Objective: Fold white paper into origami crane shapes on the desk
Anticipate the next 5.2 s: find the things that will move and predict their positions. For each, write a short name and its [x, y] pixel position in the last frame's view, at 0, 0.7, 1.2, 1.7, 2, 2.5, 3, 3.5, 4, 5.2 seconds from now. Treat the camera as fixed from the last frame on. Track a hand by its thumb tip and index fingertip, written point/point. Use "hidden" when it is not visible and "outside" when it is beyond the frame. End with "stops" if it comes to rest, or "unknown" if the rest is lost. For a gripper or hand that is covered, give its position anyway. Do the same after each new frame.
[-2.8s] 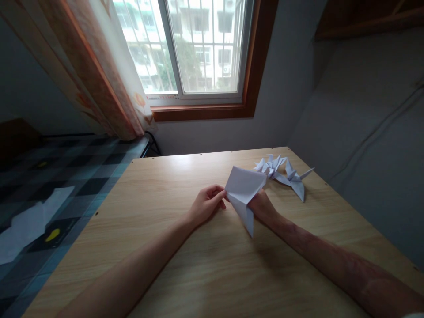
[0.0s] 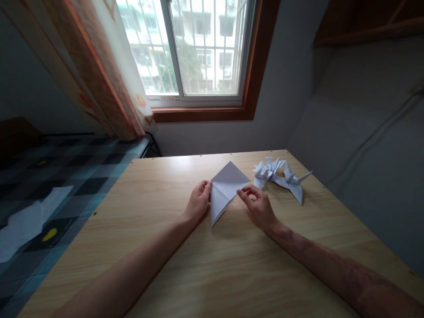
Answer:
white folded origami paper: [227, 187] [234, 191] [234, 193] [226, 207] [220, 208] [219, 208] [221, 207] [223, 198] [220, 202] [217, 203]
left hand: [215, 181]/[214, 189] [220, 187]/[220, 194] [222, 187]/[219, 197] [223, 190]/[222, 193] [221, 187]/[220, 188] [222, 188]/[219, 190] [226, 192]/[222, 190] [221, 186]/[219, 189] [219, 184]/[217, 189] [213, 181]/[206, 197]
right hand: [239, 190]/[242, 196] [239, 191]/[237, 187] [245, 187]/[255, 175] [237, 198]/[233, 195] [240, 210]/[221, 196] [236, 215]/[220, 196] [230, 201]/[230, 199] [236, 193]/[234, 199] [232, 200]/[233, 204] [231, 199]/[236, 209]

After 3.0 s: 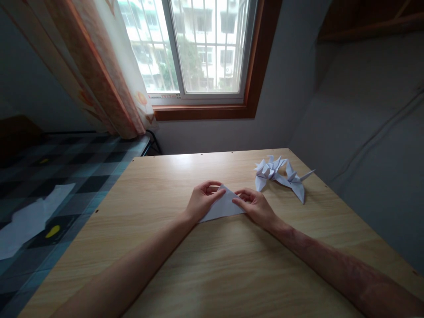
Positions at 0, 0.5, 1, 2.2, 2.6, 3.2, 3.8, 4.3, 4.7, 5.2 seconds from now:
white folded origami paper: [223, 205] [224, 196] [221, 200] [218, 201] [224, 191] [225, 191] [227, 197] [231, 194] [229, 199] [225, 200]
left hand: [227, 191]/[224, 188] [222, 184]/[220, 187] [221, 182]/[218, 187] [215, 179]/[207, 195] [215, 181]/[212, 195] [215, 185]/[209, 191] [223, 199]/[223, 197] [223, 196]/[226, 191] [220, 196]/[222, 192] [219, 197]/[219, 190]
right hand: [232, 200]/[232, 197] [237, 191]/[235, 198] [234, 198]/[235, 202] [233, 197]/[237, 207] [238, 189]/[238, 195] [240, 187]/[238, 187] [238, 191]/[239, 186] [233, 199]/[234, 195] [237, 197]/[234, 192] [237, 202]/[227, 185]

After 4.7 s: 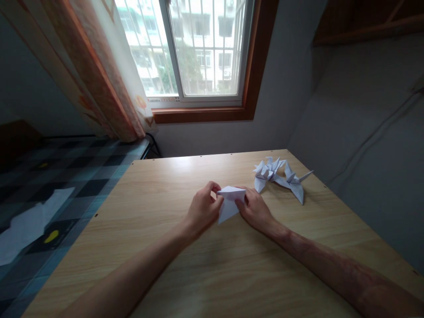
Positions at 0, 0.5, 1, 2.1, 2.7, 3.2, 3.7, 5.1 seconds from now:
white folded origami paper: [229, 201] [225, 202] [222, 202] [229, 199] [226, 205] [222, 207] [230, 195] [231, 213]
left hand: [220, 198]/[221, 194] [219, 198]/[218, 192] [216, 194]/[217, 191] [225, 199]/[226, 195] [221, 196]/[220, 193] [219, 191]/[221, 195] [224, 193]/[222, 184] [233, 201]/[229, 198]
right hand: [237, 199]/[234, 194] [237, 203]/[227, 187] [236, 205]/[225, 188] [241, 202]/[234, 184] [243, 207]/[227, 189] [241, 213]/[225, 189] [240, 199]/[233, 182] [236, 197]/[236, 190]

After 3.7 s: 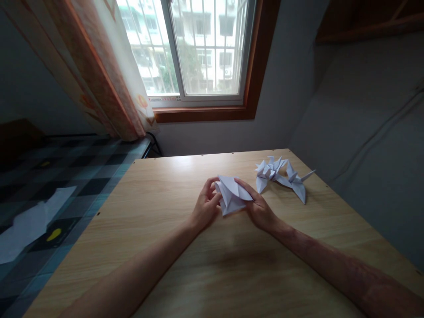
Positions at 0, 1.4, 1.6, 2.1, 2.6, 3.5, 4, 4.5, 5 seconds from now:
white folded origami paper: [232, 194] [232, 212] [232, 212] [236, 220] [236, 222] [237, 222] [234, 223] [232, 212] [232, 203]
left hand: [226, 192]/[224, 183] [235, 200]/[230, 197] [234, 200]/[232, 199] [232, 196]/[231, 200] [233, 199]/[229, 205] [232, 202]/[231, 204] [234, 199]/[230, 203] [230, 192]/[230, 196] [230, 192]/[230, 199]
right hand: [241, 198]/[234, 181] [237, 196]/[237, 189] [238, 197]/[237, 189] [236, 199]/[234, 204] [233, 200]/[234, 205] [234, 201]/[236, 205] [232, 204]/[233, 209] [230, 207]/[234, 204] [237, 195]/[235, 198]

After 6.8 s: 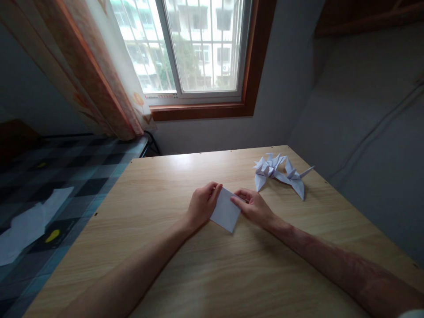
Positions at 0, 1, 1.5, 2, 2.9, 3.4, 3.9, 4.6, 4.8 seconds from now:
white folded origami paper: [226, 209] [225, 200] [224, 197] [226, 201] [230, 212] [228, 206] [227, 206] stops
left hand: [221, 186]/[219, 196] [219, 185]/[210, 196] [216, 183]/[206, 196] [218, 184]/[203, 198] [224, 201]/[224, 198] [228, 207]/[229, 199] [224, 199]/[225, 198] [219, 194]/[221, 192] [219, 192]/[221, 191]
right hand: [232, 197]/[232, 200] [237, 191]/[234, 194] [238, 188]/[244, 201] [237, 194]/[235, 192] [235, 200]/[236, 193] [237, 199]/[237, 189] [236, 201]/[225, 193] [236, 206]/[221, 195] [236, 208]/[221, 196]

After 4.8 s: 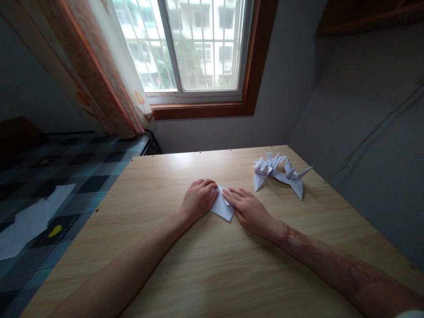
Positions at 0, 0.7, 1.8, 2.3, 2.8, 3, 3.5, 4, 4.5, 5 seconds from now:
right hand: [235, 207]/[219, 194] [231, 209]/[222, 192] [235, 209]/[222, 194] [232, 209]/[221, 195] [232, 210]/[220, 195] [232, 210]/[221, 195] [229, 215]/[221, 196] [232, 221]/[223, 199] [238, 227]/[227, 205] [247, 236]/[233, 211]

